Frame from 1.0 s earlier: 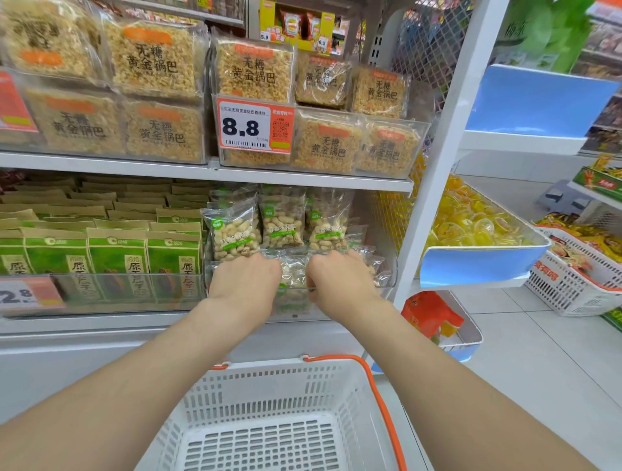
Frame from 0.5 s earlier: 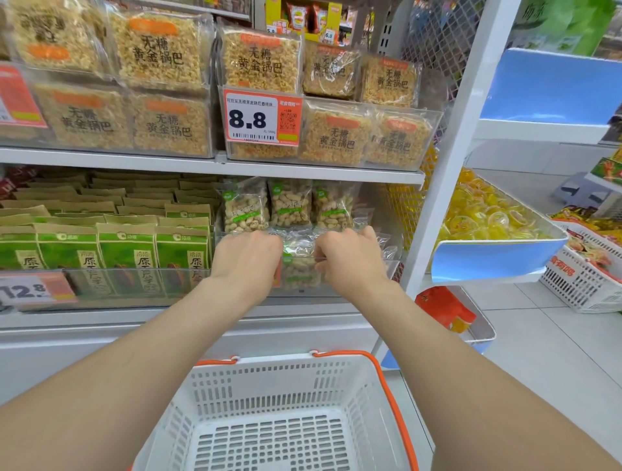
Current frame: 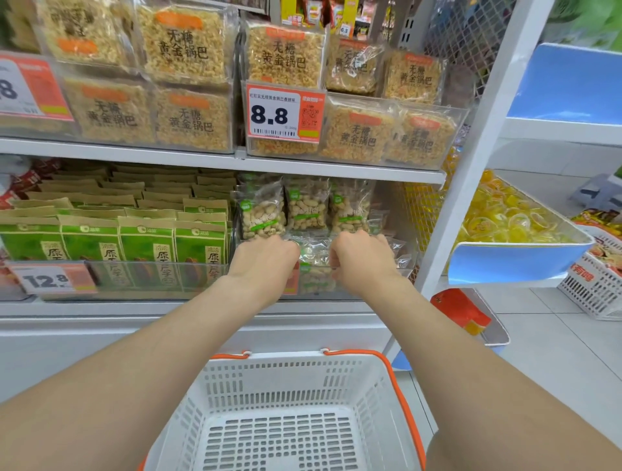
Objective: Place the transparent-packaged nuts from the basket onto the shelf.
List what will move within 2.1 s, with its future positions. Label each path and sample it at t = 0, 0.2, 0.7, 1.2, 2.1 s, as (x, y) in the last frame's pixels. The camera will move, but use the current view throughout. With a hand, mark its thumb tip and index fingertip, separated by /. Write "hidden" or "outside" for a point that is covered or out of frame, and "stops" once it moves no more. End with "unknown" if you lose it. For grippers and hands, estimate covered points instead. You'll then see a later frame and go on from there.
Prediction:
left hand: (270, 266)/(283, 262) (270, 249)/(275, 251) (150, 212)/(141, 198) (141, 216)/(140, 195) (122, 206)/(125, 205)
right hand: (346, 268)/(337, 264) (316, 254)/(309, 248) (185, 246)/(181, 201) (166, 215)/(198, 191) (151, 209)/(159, 204)

